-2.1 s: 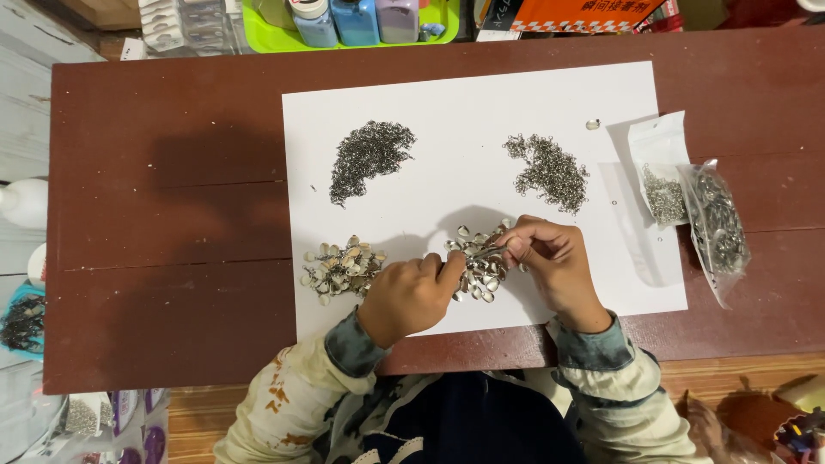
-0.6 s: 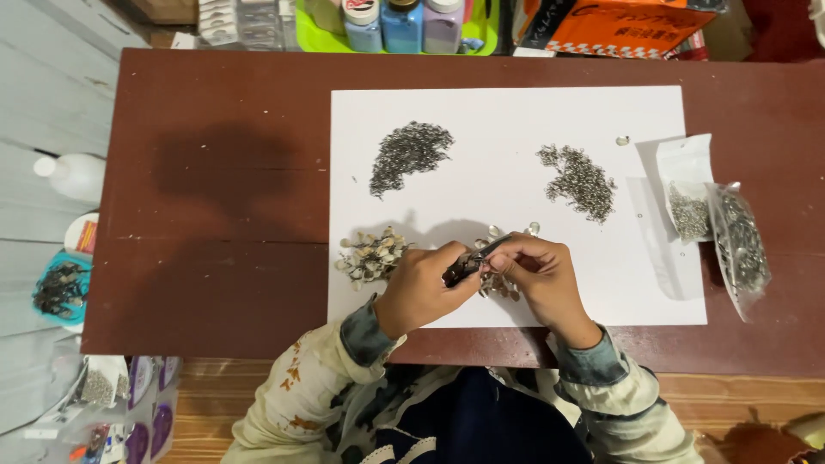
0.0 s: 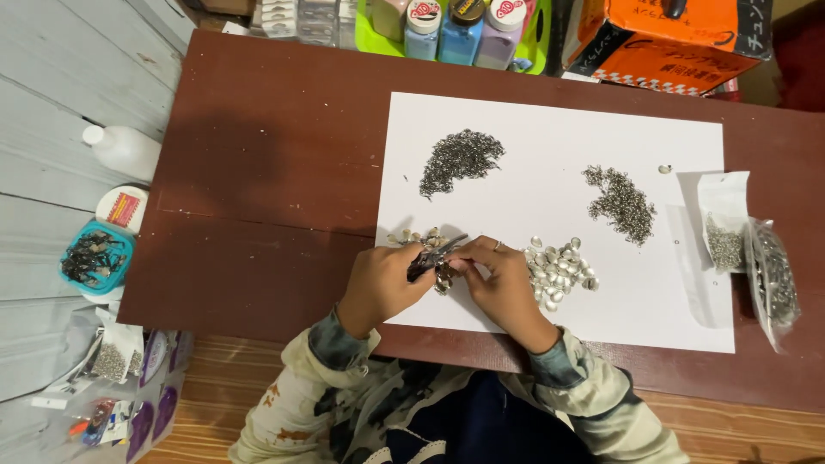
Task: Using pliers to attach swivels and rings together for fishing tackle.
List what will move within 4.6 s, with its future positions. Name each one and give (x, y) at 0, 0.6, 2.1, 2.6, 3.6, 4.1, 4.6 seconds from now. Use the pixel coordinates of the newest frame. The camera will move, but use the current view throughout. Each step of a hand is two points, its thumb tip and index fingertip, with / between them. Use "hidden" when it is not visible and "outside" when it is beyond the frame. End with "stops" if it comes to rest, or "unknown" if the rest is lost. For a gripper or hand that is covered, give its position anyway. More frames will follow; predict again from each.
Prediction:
black-handled pliers: (431, 258) (421, 248) (626, 192) (627, 192) (618, 195) stops
left hand: (428, 268)/(411, 273) (420, 258)/(410, 255) (611, 200)/(601, 200) (607, 199)/(600, 199) (589, 202)/(589, 200) (587, 203)/(587, 200) (593, 195)/(591, 200)
right hand: (451, 260)/(447, 261) (452, 255)/(448, 250) (615, 215)/(622, 204) (604, 211)/(606, 208) (604, 206)/(603, 208) stops

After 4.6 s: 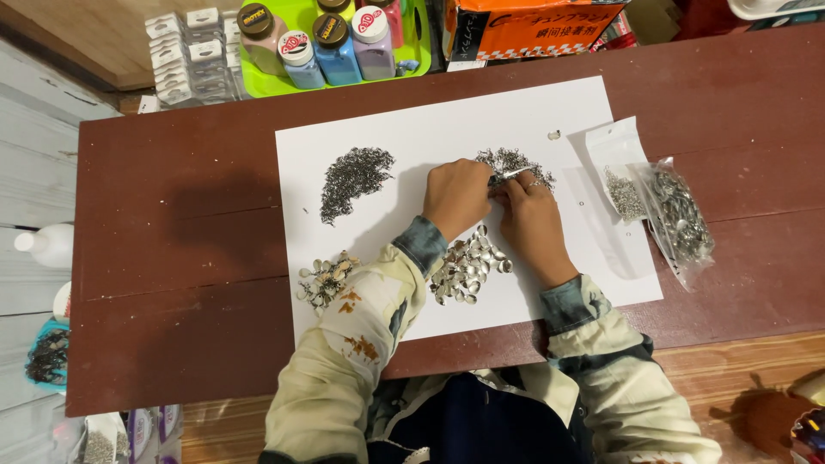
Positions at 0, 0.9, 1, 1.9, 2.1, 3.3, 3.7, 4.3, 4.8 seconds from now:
black-handled pliers: (500, 179) (457, 210) (441, 229) (432, 268) (431, 269) (437, 272) stops
small swivel with ring: hidden (489, 200) (480, 217) (457, 249) (457, 250) (463, 254) stops
left hand: (478, 190)/(478, 196) (460, 217)/(466, 220) (445, 239)/(455, 239) (423, 283)/(433, 282) (424, 282)/(434, 280) (429, 285)/(441, 276) (429, 285)/(442, 275) (430, 285)/(445, 273) (430, 284)/(441, 279)
right hand: (498, 194)/(501, 196) (501, 202)/(505, 200) (493, 214)/(495, 212) (460, 248)/(464, 248) (458, 254)/(463, 251) (462, 259)/(471, 255) stops

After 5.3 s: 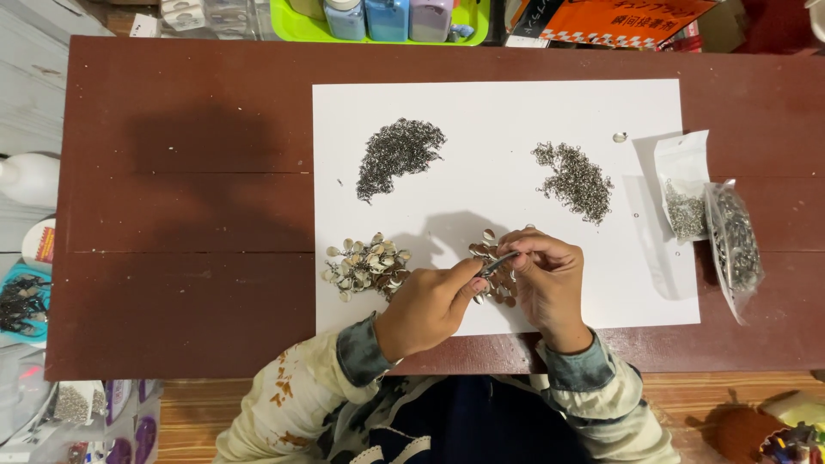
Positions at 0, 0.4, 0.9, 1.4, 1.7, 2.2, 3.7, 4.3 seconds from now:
black-handled pliers: (489, 268) (490, 268) (490, 270) (477, 264) (474, 260) (476, 261) (487, 271) (488, 280)
small swivel with ring: (517, 253) (521, 254) (518, 253) (504, 241) (500, 236) (502, 238) (516, 252) (519, 262)
silver spinner blade: hidden hidden hidden hidden hidden (535, 269) (524, 253) (526, 263)
left hand: (479, 283)/(492, 269) (482, 284)/(495, 266) (482, 284)/(490, 277) (473, 271)/(474, 282) (469, 268)/(469, 281) (471, 269)/(469, 282) (478, 280)/(479, 289) (481, 287)/(484, 301)
right hand: (510, 256)/(511, 249) (516, 253)/(516, 250) (512, 253)/(513, 252) (501, 249)/(503, 240) (533, 284)/(541, 264) (536, 278)/(552, 272) (525, 258)/(535, 257) (524, 262)/(529, 278)

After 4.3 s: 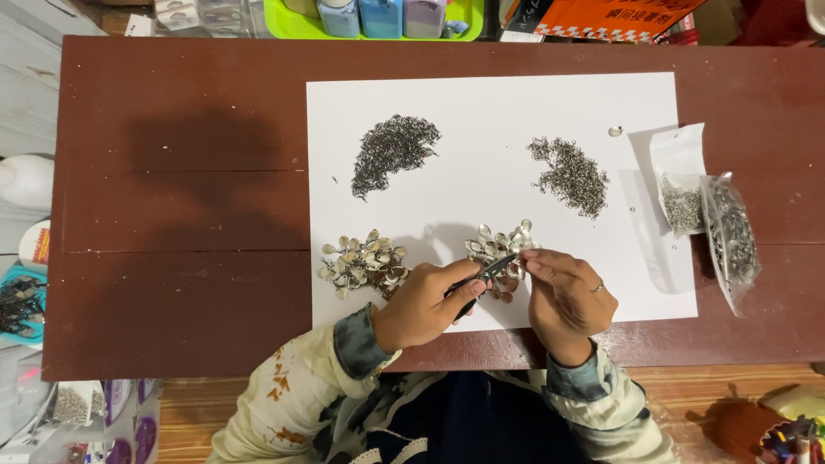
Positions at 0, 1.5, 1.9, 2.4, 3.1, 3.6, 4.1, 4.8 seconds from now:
black-handled pliers: (485, 273) (477, 297) (475, 280) (484, 264) (474, 263) stops
small swivel with ring: (516, 255) (523, 274) (516, 262) (514, 260) (502, 257) stops
silver spinner blade: (522, 255) (531, 272) (520, 259) (518, 255) (506, 254) (508, 244) stops
left hand: (478, 280)/(481, 294) (480, 301)/(485, 322) (473, 288)/(482, 296) (456, 273)/(477, 254) (441, 281)/(450, 273) (446, 271)/(455, 263) stops
right hand: (520, 255)/(526, 270) (529, 266)/(531, 285) (517, 257)/(522, 251) (515, 252)/(521, 246) (498, 257)/(495, 253) (507, 247)/(497, 238) (504, 249)/(497, 251) (505, 245)/(496, 247)

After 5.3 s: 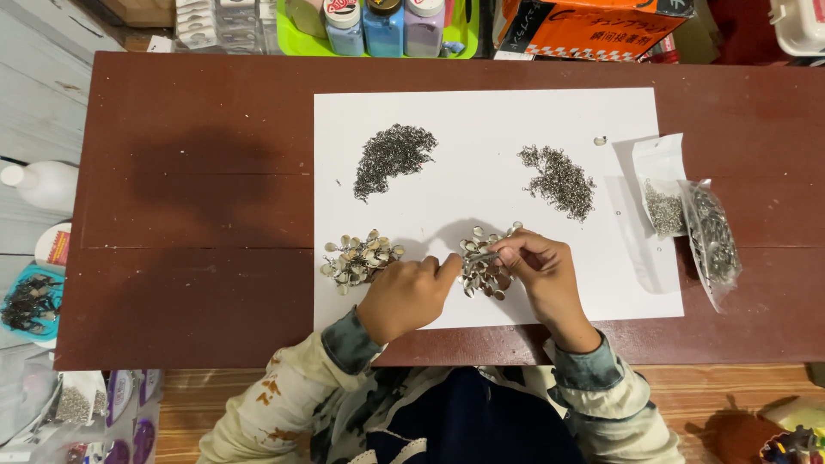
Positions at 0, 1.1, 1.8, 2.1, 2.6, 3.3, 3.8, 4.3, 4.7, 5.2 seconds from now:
black-handled pliers: (470, 259) (366, 251) (443, 230) (543, 193) (561, 172) (556, 174) (545, 194) (502, 261) (494, 267) (492, 266)
silver spinner blade: (500, 251) (381, 263) hidden hidden hidden hidden hidden hidden hidden hidden
small swivel with ring: hidden hidden hidden hidden hidden (574, 186) (577, 193) (524, 238) (520, 248) (520, 248)
left hand: (442, 273)/(449, 268) (366, 262)/(348, 277) (447, 249)/(435, 254) (538, 213)/(526, 215) (542, 184)/(535, 188) (553, 183)/(538, 184) (557, 203)/(556, 198) (494, 279)/(505, 264) (484, 284)/(494, 271) (483, 280)/(497, 267)
right hand: (498, 250)/(490, 250) (385, 260)/(379, 257) (517, 225)/(512, 211) (586, 215)/(592, 200) (562, 198)/(567, 185) (576, 183)/(578, 182) (578, 195)/(580, 187) (529, 239)/(533, 238) (519, 249)/(521, 247) (519, 250)/(525, 247)

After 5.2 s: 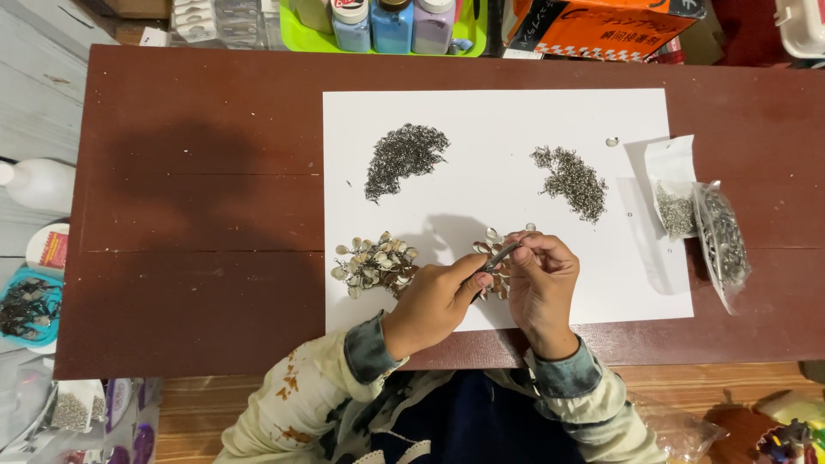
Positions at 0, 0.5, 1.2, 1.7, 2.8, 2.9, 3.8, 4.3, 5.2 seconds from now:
black-handled pliers: (491, 262) (494, 261) (492, 262) (478, 258) (478, 258) (478, 258) (482, 261) (485, 263) (484, 278)
small swivel with ring: (518, 244) (520, 245) (516, 244) (505, 233) (506, 234) (507, 234) (510, 239) (513, 242) (516, 255)
silver spinner blade: hidden hidden hidden (544, 267) (539, 258) (540, 256) (517, 248) (519, 248) (524, 257)
left hand: (482, 276)/(496, 263) (483, 274)/(496, 262) (483, 271)/(488, 283) (475, 264)/(480, 278) (475, 264)/(480, 276) (475, 265)/(481, 277) (477, 268)/(484, 279) (480, 268)/(486, 283) (483, 281)/(487, 300)
right hand: (517, 246)/(523, 243) (516, 248)/(523, 246) (512, 249)/(518, 247) (550, 266)/(559, 250) (539, 261)/(540, 257) (543, 256)/(541, 256) (512, 253)/(520, 249) (522, 253)/(527, 241) (526, 259)/(530, 270)

